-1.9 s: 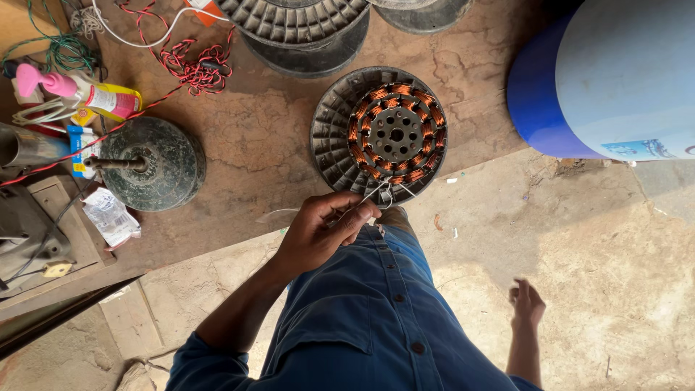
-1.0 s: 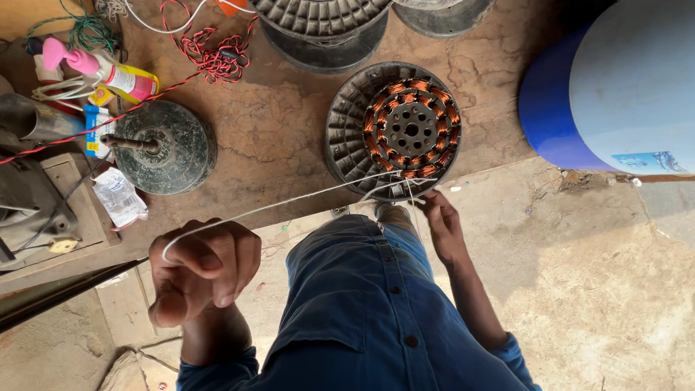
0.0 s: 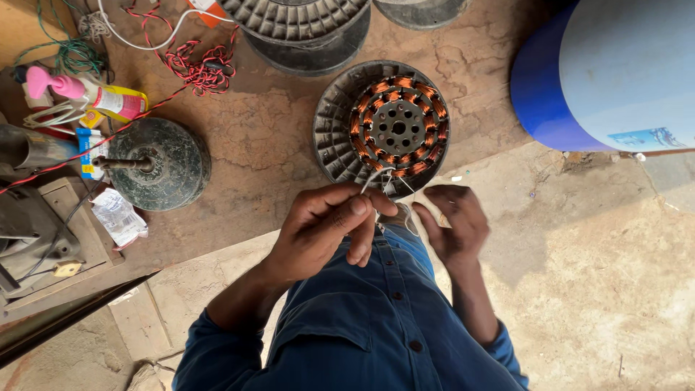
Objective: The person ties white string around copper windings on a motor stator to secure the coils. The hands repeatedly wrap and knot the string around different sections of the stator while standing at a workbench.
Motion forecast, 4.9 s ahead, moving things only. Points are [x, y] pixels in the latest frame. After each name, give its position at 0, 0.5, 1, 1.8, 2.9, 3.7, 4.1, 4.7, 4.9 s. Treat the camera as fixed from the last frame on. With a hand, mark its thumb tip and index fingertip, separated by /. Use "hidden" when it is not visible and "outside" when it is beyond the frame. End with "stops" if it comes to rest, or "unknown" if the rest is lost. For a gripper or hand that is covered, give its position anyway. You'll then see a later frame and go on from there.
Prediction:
white string: [376, 179] [384, 133] [395, 127] [395, 127] [397, 114] [441, 214] [404, 225] [389, 194] [388, 195]
left hand: [358, 201]/[389, 213] [375, 92]/[380, 86] [387, 182]/[393, 170] [382, 182]/[383, 167] [383, 181]/[393, 165] [381, 181]/[387, 167] [382, 180]/[389, 170] [379, 180]/[389, 166] [379, 185]/[394, 176]
right hand: [421, 212]/[433, 203] [387, 200]/[393, 194] [390, 199]/[398, 193] [384, 195]/[392, 186] [391, 160]/[398, 153] [475, 242]/[473, 245] [463, 204]/[459, 207] [387, 208]/[393, 200] [385, 210]/[390, 203]

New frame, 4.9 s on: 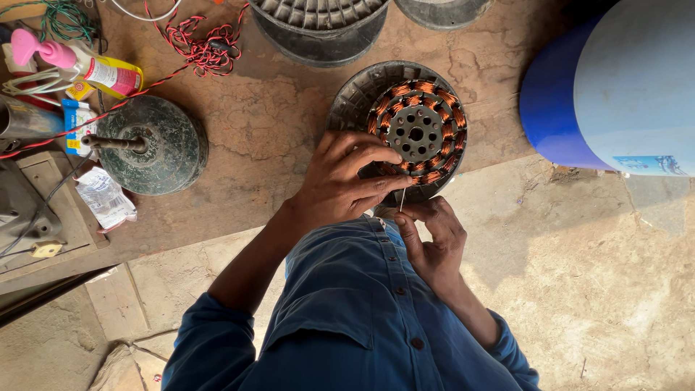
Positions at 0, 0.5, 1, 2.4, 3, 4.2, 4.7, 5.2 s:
white string: [403, 200] [403, 200] [402, 199] [409, 212] [404, 195] [270, 203] [287, 187] [285, 190]
left hand: [394, 189]/[414, 182] [395, 193]/[406, 181] [397, 186]/[407, 179] [425, 278]/[443, 257] [393, 244]/[400, 214] [410, 284]/[403, 266] [198, 175]/[182, 161] [205, 172]/[227, 179]
right hand: [398, 215]/[404, 208] [397, 218]/[404, 210] [397, 220]/[402, 213] [423, 256]/[420, 251] [609, 255]/[604, 251] [412, 264]/[412, 255] [480, 246]/[485, 240] [474, 239]/[476, 233]

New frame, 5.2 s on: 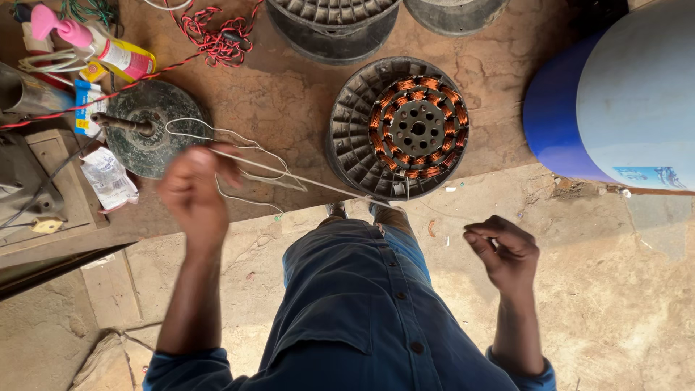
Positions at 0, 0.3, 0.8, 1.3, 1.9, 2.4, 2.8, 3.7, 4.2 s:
white string: [280, 174] [264, 163] [253, 174] [253, 166] [254, 166] [261, 164] [246, 162] [247, 154] [240, 151]
left hand: [203, 147]/[223, 157] [362, 236]/[360, 215] [98, 163]/[115, 153] [406, 263]/[402, 244] [339, 257]/[351, 235] [396, 234]/[407, 221] [399, 226]/[415, 210] [396, 201]/[392, 191] [410, 208]/[388, 186]
right hand: [465, 236]/[467, 230] [440, 247]/[444, 240] [500, 222]/[504, 219] [412, 255]/[416, 244] [472, 213]/[482, 205] [412, 247]/[414, 241] [415, 222]/[412, 208] [422, 233]/[434, 221] [434, 175]/[439, 170]

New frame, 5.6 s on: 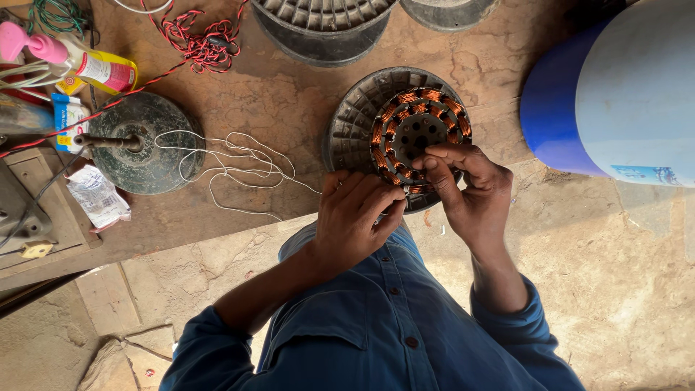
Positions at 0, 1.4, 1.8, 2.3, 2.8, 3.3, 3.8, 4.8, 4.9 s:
white string: [241, 169] [260, 172] [259, 171] [266, 180] [270, 192] [290, 205] [323, 208] [363, 200] [365, 190]
left hand: [404, 203]/[400, 195] [422, 284]/[425, 272] [417, 280]/[433, 268] [367, 216]/[379, 220] [390, 232]/[397, 231] [391, 221]/[398, 217] [389, 224]/[395, 221] [338, 253]/[356, 241] [307, 256]/[335, 239]
right hand: [426, 162]/[428, 152] [453, 286]/[451, 252] [426, 231]/[426, 224] [512, 320]/[523, 331] [437, 237]/[418, 232] [535, 322]/[538, 311] [461, 237]/[441, 234] [452, 226]/[443, 224] [485, 231]/[476, 226]

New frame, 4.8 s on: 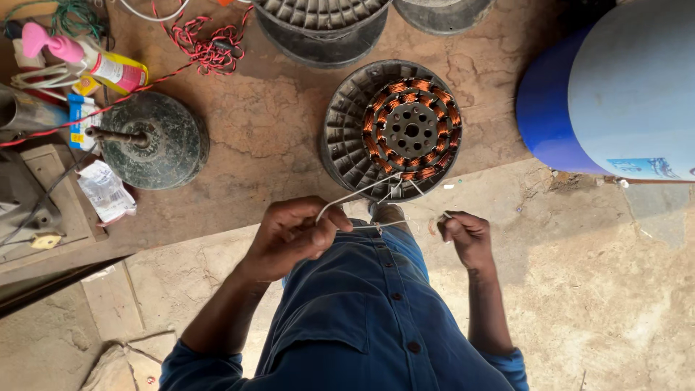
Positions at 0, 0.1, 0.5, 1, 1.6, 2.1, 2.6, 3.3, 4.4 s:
white string: [358, 195] [361, 187] [380, 203] [371, 181] [383, 130] [383, 132] [382, 129] [380, 126] [411, 186]
left hand: [329, 237]/[347, 228] [297, 237]/[324, 223] [349, 235]/[371, 234] [358, 202]/[388, 205] [380, 139]/[370, 127] [394, 190]/[396, 176] [392, 188]/[391, 174] [392, 186]/[397, 172] [388, 184]/[397, 171]
right hand: [450, 224]/[442, 223] [486, 230]/[477, 226] [490, 257]/[497, 252] [387, 198]/[391, 195] [402, 199]/[413, 193] [396, 200]/[406, 197] [398, 184]/[409, 180] [397, 169]/[404, 158] [466, 214]/[464, 206]

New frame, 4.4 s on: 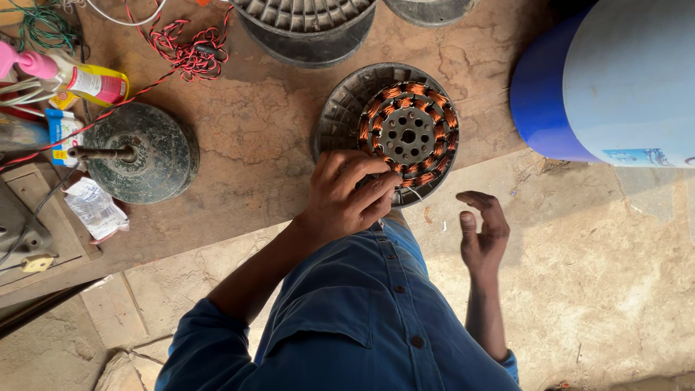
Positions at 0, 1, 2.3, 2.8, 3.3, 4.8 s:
white string: [413, 192] [391, 196] [398, 208] [417, 217] [407, 220] [290, 210]
left hand: [390, 190]/[399, 177] [385, 186]/[390, 177] [400, 197]/[395, 183] [392, 197]/[388, 182] [406, 272]/[413, 242] [410, 276]/[408, 246]
right hand: [465, 214]/[461, 205] [391, 211]/[393, 201] [396, 231]/[399, 228] [442, 246]/[440, 239] [451, 255]/[447, 252] [423, 254]/[420, 247]

